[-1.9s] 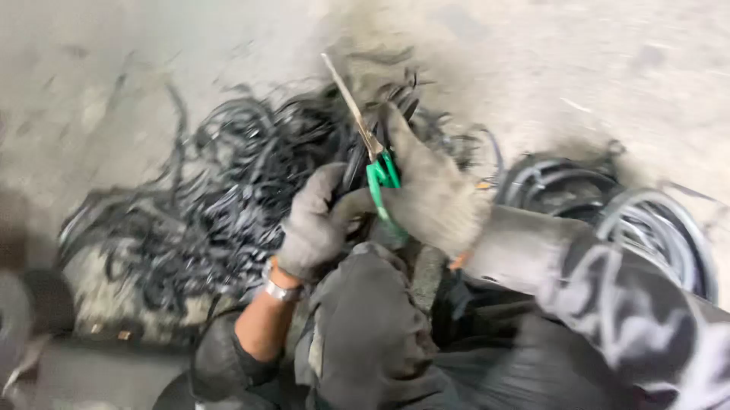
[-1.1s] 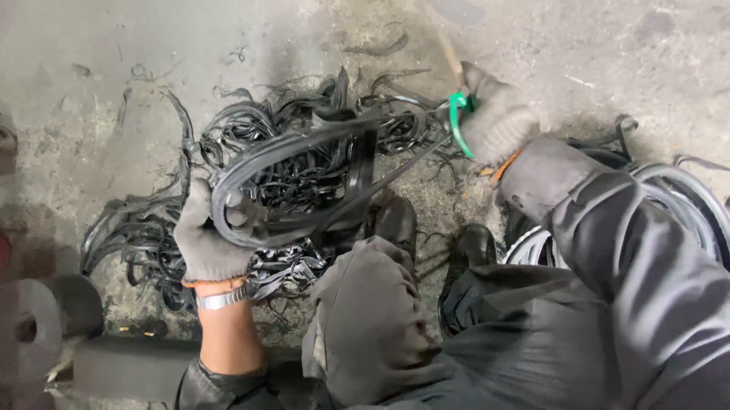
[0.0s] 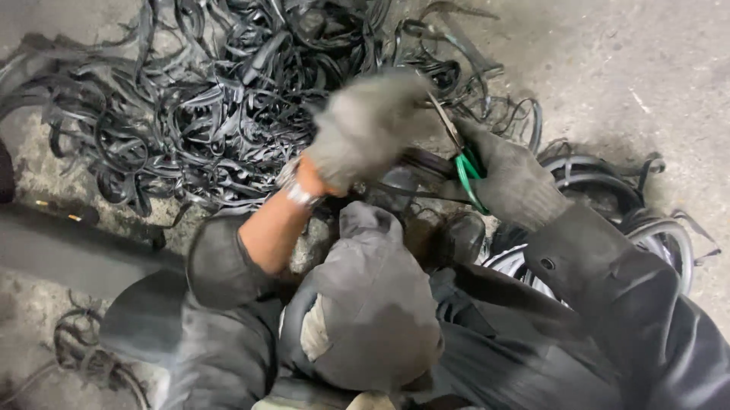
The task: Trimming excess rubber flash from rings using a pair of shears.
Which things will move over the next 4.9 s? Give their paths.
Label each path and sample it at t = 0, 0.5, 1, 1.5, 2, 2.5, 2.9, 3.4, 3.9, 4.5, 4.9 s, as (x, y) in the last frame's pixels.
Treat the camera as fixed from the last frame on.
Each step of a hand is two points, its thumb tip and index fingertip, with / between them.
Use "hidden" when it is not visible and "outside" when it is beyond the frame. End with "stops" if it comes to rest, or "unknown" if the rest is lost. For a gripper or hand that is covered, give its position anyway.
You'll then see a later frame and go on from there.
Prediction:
green-handled shears: (461, 149) (464, 163) (500, 139) (451, 147) (493, 121) (510, 165) (473, 178) (492, 157) (500, 202) (455, 199) (463, 202)
black rubber ring with flash: (420, 163) (409, 129) (396, 118) (398, 116) (424, 123) (398, 122) (387, 135) (404, 143) (368, 126) (373, 128) (389, 135)
left hand: (431, 123)/(430, 88) (345, 103)/(386, 110) (381, 94)/(397, 82) (410, 117)/(417, 106) (403, 117)/(439, 103) (366, 106)/(405, 92) (357, 139)/(390, 116) (380, 159)/(415, 144) (333, 100)/(369, 88) (334, 107)/(376, 97) (345, 113)/(382, 108)
right hand: (446, 196)/(455, 128) (454, 202)/(468, 136) (472, 159)/(484, 113) (451, 159)/(457, 109) (495, 145)/(511, 82) (565, 189)/(472, 180) (517, 178)/(445, 201) (507, 168)/(459, 183) (493, 247)/(515, 184) (451, 225)/(458, 175) (439, 230)/(466, 176)

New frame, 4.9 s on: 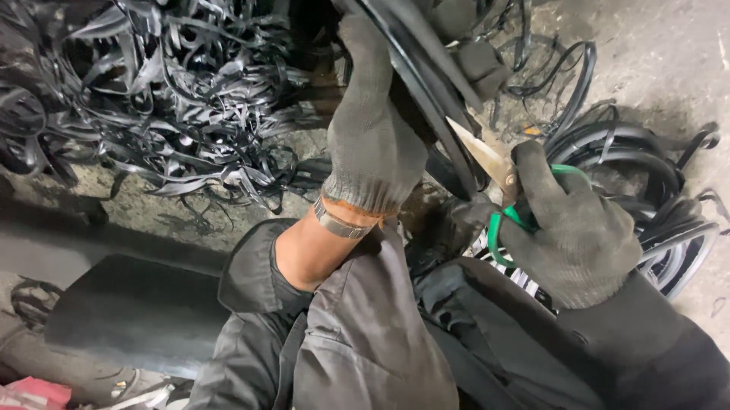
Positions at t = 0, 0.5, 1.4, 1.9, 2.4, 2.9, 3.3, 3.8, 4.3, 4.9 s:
green-handled shears: (510, 182) (516, 179) (525, 179) (532, 175) (550, 182) (542, 177) (546, 177) (542, 185) (546, 181) (558, 177)
black rubber ring with flash: (422, 85) (423, 91) (437, 89) (443, 87) (445, 84) (443, 74) (441, 74) (440, 78) (444, 80) (451, 84)
left hand: (346, 40)/(412, 24) (372, 52)/(431, 39) (411, 70)/(442, 64) (429, 89)/(452, 90) (410, 64)/(470, 41) (429, 85)/(489, 58) (445, 96)/(494, 56) (450, 98)/(493, 71) (466, 117)/(493, 82) (491, 133)/(508, 113)
right hand: (470, 217)/(522, 144) (485, 208)/(526, 147) (483, 216)/(534, 140) (492, 219)/(553, 136) (515, 230)/(558, 144) (502, 217)/(561, 132) (497, 212)/(574, 130) (501, 223)/(564, 138) (500, 215)/(571, 136) (520, 216)/(579, 147)

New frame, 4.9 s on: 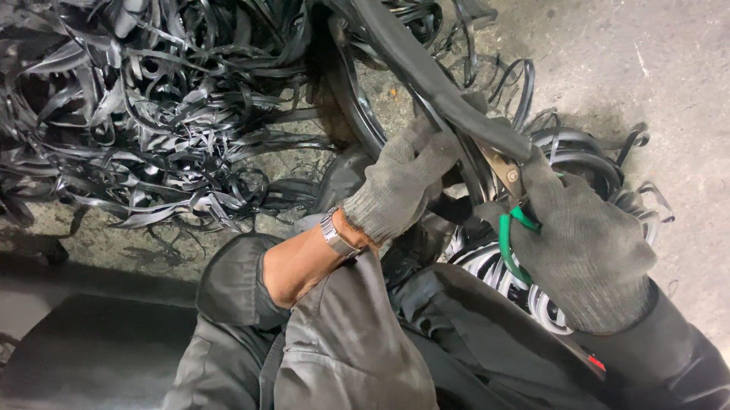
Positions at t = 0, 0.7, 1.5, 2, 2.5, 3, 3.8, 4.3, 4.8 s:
green-handled shears: (512, 178) (493, 188) (484, 205) (461, 203) (462, 185) (454, 173) (453, 169) (460, 164) (469, 163)
black rubber ring with flash: (411, 100) (404, 104) (413, 133) (351, 108) (350, 88) (352, 79) (351, 71) (357, 70) (366, 65)
left hand: (450, 143)/(463, 123) (424, 167)/(439, 79) (400, 150)/(418, 67) (388, 70)/(424, 101) (355, 31)/(383, 46) (389, 59)/(394, 73) (353, 56)/(408, 81) (364, 61)/(439, 102) (379, 83)/(408, 79)
right hand: (483, 215)/(526, 150) (488, 225)/(508, 161) (471, 256)/(504, 178) (459, 245)/(466, 169) (462, 220)/(476, 150) (453, 216)/(468, 145) (442, 213)/(468, 139) (452, 203)/(472, 129) (457, 206)/(480, 132)

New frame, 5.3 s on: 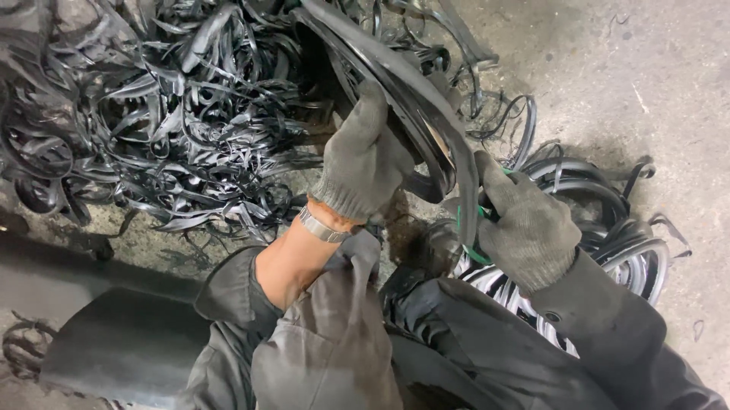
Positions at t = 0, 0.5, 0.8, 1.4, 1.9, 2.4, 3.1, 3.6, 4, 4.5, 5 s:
green-handled shears: (468, 175) (471, 174) (471, 176) (470, 179) (472, 179) (475, 177) (483, 175) (487, 175) (491, 174) (485, 199) (480, 216)
black rubber ring with flash: (386, 97) (390, 101) (391, 103) (394, 102) (397, 104) (396, 105) (401, 107) (407, 111) (412, 110) (412, 121) (394, 131)
left hand: (363, 93)/(415, 76) (392, 108)/(433, 105) (392, 110)/(433, 91) (383, 106)/(433, 81) (395, 115)/(449, 107) (405, 123)/(446, 103) (425, 142)/(434, 142) (439, 156)/(450, 142) (452, 161)/(461, 159) (442, 194)/(458, 179) (404, 155)/(421, 122)
right hand: (458, 218)/(482, 152) (446, 215)/(487, 149) (447, 214)/(487, 147) (448, 216)/(483, 151) (446, 216)/(484, 153) (453, 218)/(490, 151) (463, 209)/(488, 149) (480, 209)/(494, 152) (480, 204)/(502, 177) (474, 225)/(499, 199) (463, 247)/(459, 215)

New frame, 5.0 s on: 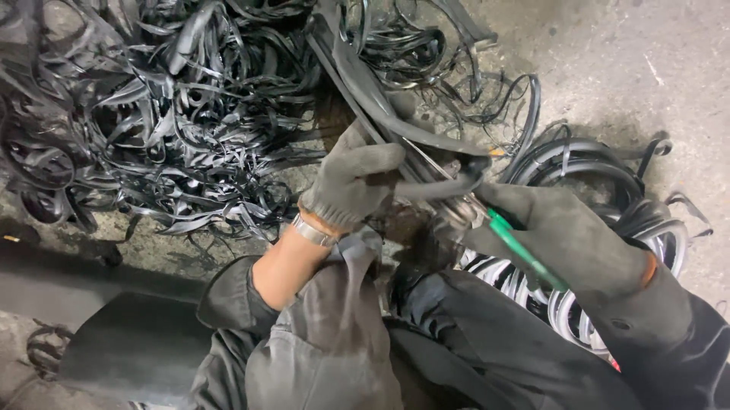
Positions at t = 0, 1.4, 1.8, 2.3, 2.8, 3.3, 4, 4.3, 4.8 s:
green-handled shears: (476, 206) (483, 190) (481, 190) (479, 190) (482, 189) (481, 189) (497, 182) (489, 188) (480, 189)
black rubber ring with flash: (379, 123) (387, 126) (384, 126) (386, 125) (385, 125) (388, 125) (406, 127) (389, 122) (385, 127)
left hand: (391, 148)/(407, 112) (405, 151)/(424, 135) (417, 165)/(434, 137) (425, 176)/(431, 165) (433, 171)/(442, 152) (436, 185)/(440, 188) (420, 156)/(435, 127) (408, 151)/(424, 120) (426, 174)/(436, 145)
right hand: (459, 239)/(454, 206) (471, 219)/(497, 178) (486, 222)/(491, 175) (494, 222)/(489, 168) (495, 217)/(494, 159) (491, 217)/(490, 151) (482, 232)/(500, 154) (475, 222)/(495, 166) (496, 222)/(492, 154)

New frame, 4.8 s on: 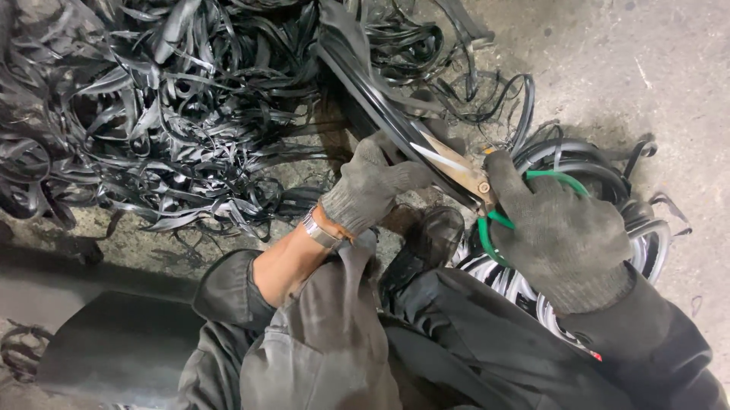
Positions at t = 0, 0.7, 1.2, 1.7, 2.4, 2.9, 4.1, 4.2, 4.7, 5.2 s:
green-handled shears: (484, 189) (489, 191) (485, 188) (484, 189) (487, 190) (483, 190) (461, 206) (471, 203) (481, 201) (482, 199)
black rubber ring with flash: (388, 123) (393, 119) (390, 120) (386, 128) (380, 124) (387, 128) (379, 145) (371, 143) (373, 129) (379, 132)
left hand: (429, 172)/(439, 143) (431, 172)/(439, 146) (436, 178)/(435, 154) (438, 194)/(436, 170) (405, 159)/(417, 128) (417, 170)/(427, 143) (330, 124)/(375, 121) (327, 116)/(369, 102) (333, 117)/(369, 104) (350, 129)/(385, 121)
right hand: (498, 222)/(497, 154) (482, 209)/(495, 159) (505, 206)/(501, 145) (502, 214)/(500, 150) (478, 204)/(498, 159) (497, 216)/(498, 150) (446, 255)/(459, 176) (453, 244)/(465, 177) (479, 233)/(483, 174) (486, 229)/(484, 176)

